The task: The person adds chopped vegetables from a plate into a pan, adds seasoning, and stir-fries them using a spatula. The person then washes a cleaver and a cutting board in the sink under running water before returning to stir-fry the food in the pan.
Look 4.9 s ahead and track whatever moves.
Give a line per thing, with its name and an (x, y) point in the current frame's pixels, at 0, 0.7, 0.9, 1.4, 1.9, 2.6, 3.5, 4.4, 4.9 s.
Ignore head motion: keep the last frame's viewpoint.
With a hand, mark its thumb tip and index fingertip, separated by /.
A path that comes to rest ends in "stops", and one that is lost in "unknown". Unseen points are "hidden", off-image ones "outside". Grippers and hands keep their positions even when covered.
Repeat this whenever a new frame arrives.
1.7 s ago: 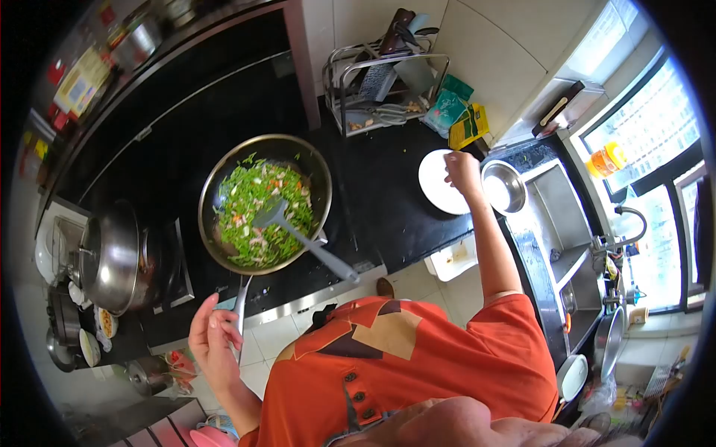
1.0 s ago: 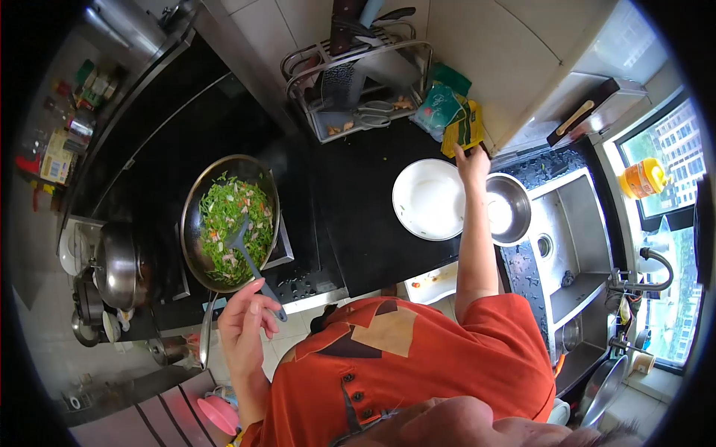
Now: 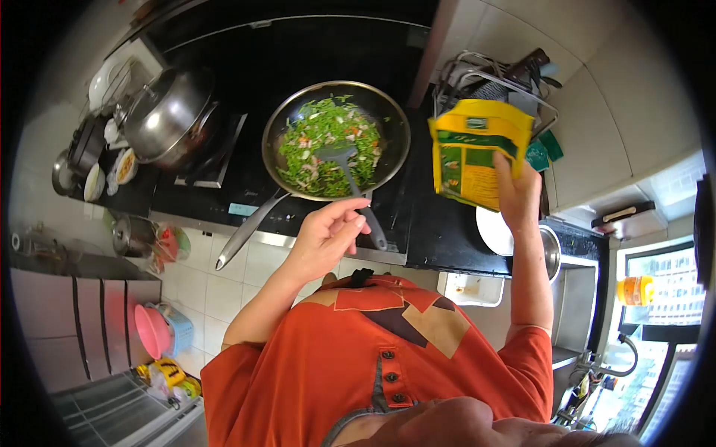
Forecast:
yellow seasoning packet: (479, 152) (397, 94) (394, 90) (380, 83) (403, 81) (486, 142) (543, 187) stops
gray spatula: (354, 190) (354, 190) (354, 190) (354, 190) (354, 190) (354, 190) (354, 190) (334, 153) (324, 101)
left hand: (358, 220)/(370, 204) (306, 226)/(317, 212) stops
right hand: (499, 155)/(497, 152) (396, 86)/(402, 83) (393, 80)/(398, 78) (376, 73)/(383, 74) (406, 75)/(407, 78) (510, 153)/(503, 145) (556, 201)/(566, 204) (367, 202)/(360, 172) (319, 138)/(323, 131)

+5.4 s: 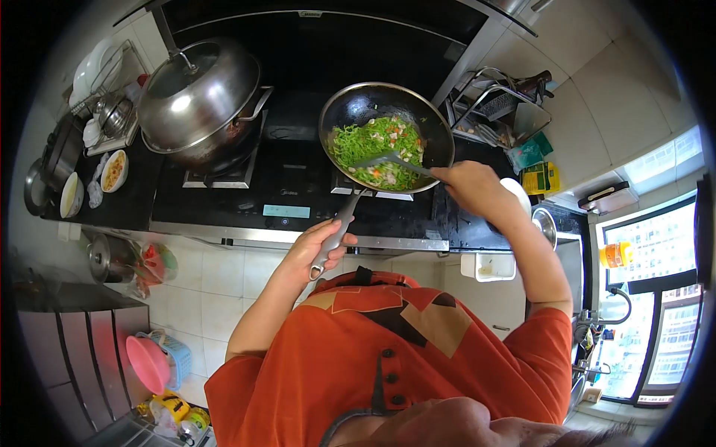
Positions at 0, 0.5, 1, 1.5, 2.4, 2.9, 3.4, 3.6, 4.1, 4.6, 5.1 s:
gray spatula: (406, 165) (445, 160) (430, 179) (386, 158) (455, 143) (419, 114) (427, 170) (416, 155) (420, 163) (419, 177) (419, 177)
left hand: (337, 222)/(350, 218) (338, 221)/(352, 220) (338, 222)/(352, 221) (340, 223)/(353, 220) (339, 223)/(353, 221) (339, 223)/(353, 222) (339, 223)/(353, 221) (339, 223)/(351, 221) (329, 215)/(328, 203) (353, 197)/(346, 172) (385, 202)/(384, 177)
right hand: (455, 182)/(436, 172) (494, 177)/(486, 169) (477, 187)/(467, 179) (420, 162)/(418, 158) (476, 151)/(476, 153) (446, 135)/(444, 132) (483, 188)/(479, 190) (454, 177)/(450, 173) (446, 196)/(446, 183) (484, 213)/(484, 208) (487, 218)/(486, 212)

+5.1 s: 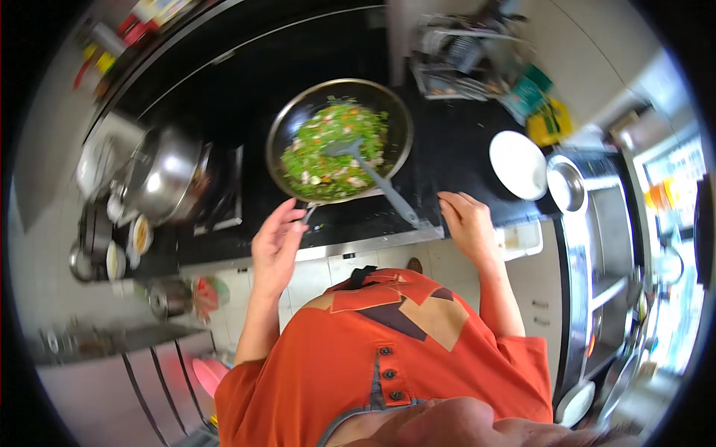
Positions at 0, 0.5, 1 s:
left hand: (299, 227)/(293, 202) (262, 272)/(270, 263) (203, 366)/(207, 360)
right hand: (445, 204)/(443, 196) (369, 240)/(358, 234) (237, 360)/(235, 356)

